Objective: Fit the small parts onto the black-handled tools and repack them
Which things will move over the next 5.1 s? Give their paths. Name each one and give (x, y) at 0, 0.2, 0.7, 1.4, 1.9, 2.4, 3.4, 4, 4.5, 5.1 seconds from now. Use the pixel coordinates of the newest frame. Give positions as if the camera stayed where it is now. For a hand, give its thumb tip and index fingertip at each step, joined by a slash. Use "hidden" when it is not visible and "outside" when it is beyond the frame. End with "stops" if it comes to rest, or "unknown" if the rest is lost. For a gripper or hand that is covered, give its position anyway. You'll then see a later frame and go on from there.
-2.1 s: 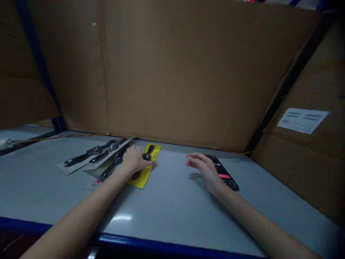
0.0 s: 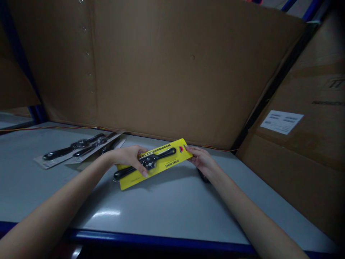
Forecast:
yellow backing card: (156, 163) (169, 157) (202, 151) (163, 161) (166, 161) (166, 161) (170, 156) (166, 159) stops
black spokeshave tool: (148, 161) (147, 163) (135, 143) (139, 145) (155, 158) (185, 151) (181, 152) (167, 149) (168, 152) (162, 149)
clear plastic blister: (150, 165) (148, 168) (135, 149) (139, 151) (154, 163) (134, 155) (132, 153) stops
left hand: (146, 177)/(154, 165) (143, 178)/(150, 169) (137, 152)/(139, 145) (144, 151)/(145, 146) (159, 160)/(162, 159) (146, 153)/(138, 146) (170, 159)/(170, 155) (167, 156)/(167, 152) (163, 160)/(168, 154) (165, 155)/(164, 155)
right hand: (187, 148)/(186, 149) (199, 143)/(200, 143) (226, 141)/(228, 144) (173, 148)/(175, 140) (161, 146)/(158, 149) (188, 142)/(185, 142) (183, 141)/(179, 140) (173, 146)/(177, 152) (167, 156)/(167, 161) (175, 153)/(168, 153)

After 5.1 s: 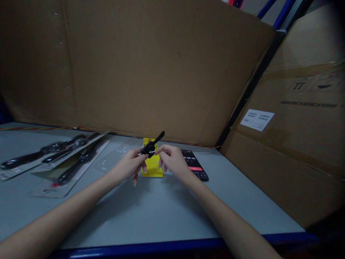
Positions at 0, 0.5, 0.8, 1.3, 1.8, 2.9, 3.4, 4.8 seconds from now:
right hand: (162, 153)/(155, 154) (161, 154)/(153, 148) (159, 156)/(149, 152) (160, 156)/(150, 150) (161, 154)/(152, 151) (157, 156)/(152, 154) (155, 156)/(153, 154) (157, 157)/(150, 155)

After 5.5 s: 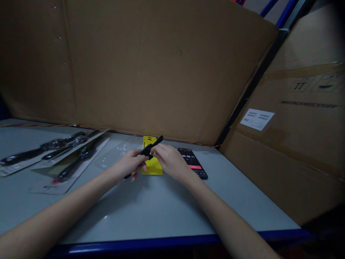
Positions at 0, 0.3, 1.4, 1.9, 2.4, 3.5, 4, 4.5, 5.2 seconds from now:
black spokeshave tool: (147, 152) (148, 158) (150, 152) (144, 150) (138, 151) (119, 177) stops
small silver screw: hidden (156, 158) (175, 172) stops
metal blade with black cap plate: hidden (152, 163) (156, 153) (170, 163) stops
white printed backing card: (72, 148) (72, 148) (72, 148) (72, 148) (72, 148) (72, 148) (77, 145) (84, 128) (158, 155)
black spokeshave tool: (74, 142) (74, 142) (74, 142) (74, 142) (74, 142) (74, 142) (82, 138) (108, 141) (158, 148)
clear plastic blister: (73, 145) (73, 145) (73, 145) (73, 145) (73, 145) (73, 145) (80, 140) (107, 144) (158, 151)
left hand: (150, 158)/(149, 159) (151, 163)/(150, 164) (153, 157)/(151, 159) (146, 153)/(145, 155) (137, 152)/(135, 156) (118, 147)/(110, 148) (84, 145)/(84, 140) (81, 126)/(81, 122) (153, 154)/(153, 141)
right hand: (156, 155)/(152, 155) (157, 159)/(155, 163) (157, 154)/(160, 156) (170, 160)/(174, 162) (170, 162)/(173, 159) (168, 156)/(169, 151) (166, 150)/(167, 149) (160, 149)/(161, 149) (166, 141)/(167, 138)

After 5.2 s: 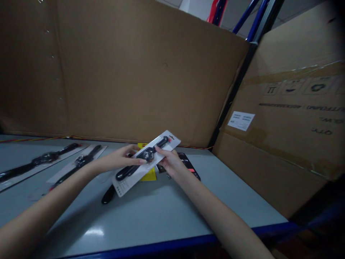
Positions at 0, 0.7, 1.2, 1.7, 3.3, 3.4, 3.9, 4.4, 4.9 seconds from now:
white printed backing card: (148, 163) (157, 157) (191, 142) (155, 165) (143, 172) stops
black spokeshave tool: (147, 155) (141, 168) (131, 171) (111, 142) (162, 156) (163, 156) (161, 156) (144, 156) (138, 161)
clear plastic blister: (147, 159) (140, 171) (129, 176) (111, 149) (105, 160) (107, 160) stops
left hand: (143, 162)/(145, 149) (138, 178)/(143, 176) (129, 178)/(132, 177) (120, 146)/(120, 146) (115, 155)/(110, 151) (115, 155)/(112, 149) (113, 159)/(108, 155) (148, 167)/(148, 156) (143, 168)/(146, 164)
right hand: (156, 148)/(157, 145) (167, 145)/(167, 141) (200, 136)/(199, 135) (150, 149)/(154, 145) (165, 149)/(162, 150) (165, 150)/(162, 150) (164, 150)/(161, 151) (145, 157)/(142, 152) (144, 167)/(145, 168)

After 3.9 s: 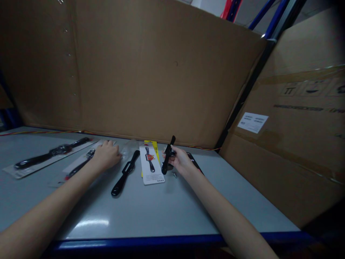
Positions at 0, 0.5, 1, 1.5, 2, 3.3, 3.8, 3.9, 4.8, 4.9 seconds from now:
black spokeshave tool: (169, 153) (153, 152) (147, 156) (146, 157) (145, 154) stops
left hand: (122, 154)/(117, 149) (156, 163)/(156, 153) (151, 163)/(154, 160) (148, 164)/(151, 163) (149, 161)/(151, 160) (147, 159)/(150, 157) stops
right hand: (170, 147)/(168, 148) (153, 153)/(150, 148) (151, 163)/(152, 163) (156, 157)/(153, 157) (158, 157)/(151, 154) (158, 158)/(149, 158) (158, 158)/(149, 158) (158, 157)/(149, 157) (155, 158)/(149, 156) (154, 159)/(148, 157)

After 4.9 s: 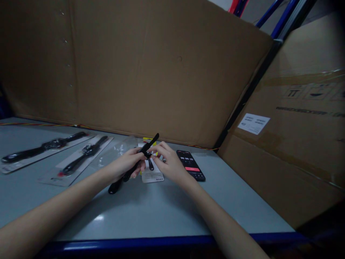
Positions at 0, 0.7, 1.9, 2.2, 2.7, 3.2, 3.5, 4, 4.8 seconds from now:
black spokeshave tool: (146, 150) (146, 151) (143, 161) (142, 155) (139, 150) (145, 150) (146, 151) (131, 144) (119, 142)
small silver screw: hidden (152, 154) (145, 163) (162, 152) (168, 161) hidden hidden hidden hidden
metal blade with black cap plate: hidden hidden hidden (145, 160) (142, 153) (149, 153) (152, 152) (171, 159) (169, 165)
left hand: (148, 158)/(151, 155) (149, 159)/(151, 159) (144, 166)/(143, 166) (143, 160)/(141, 162) (140, 155)/(137, 155) (149, 159)/(149, 157) (151, 157)/(150, 157) (137, 147)/(134, 149) (123, 143)/(121, 147)
right hand: (155, 157)/(148, 154) (153, 157)/(152, 155) (148, 166)/(145, 166) (163, 155)/(160, 150) (168, 161)/(169, 159) (150, 155)/(150, 161) (155, 151)/(158, 157) (170, 158)/(175, 162) (169, 159)/(177, 163)

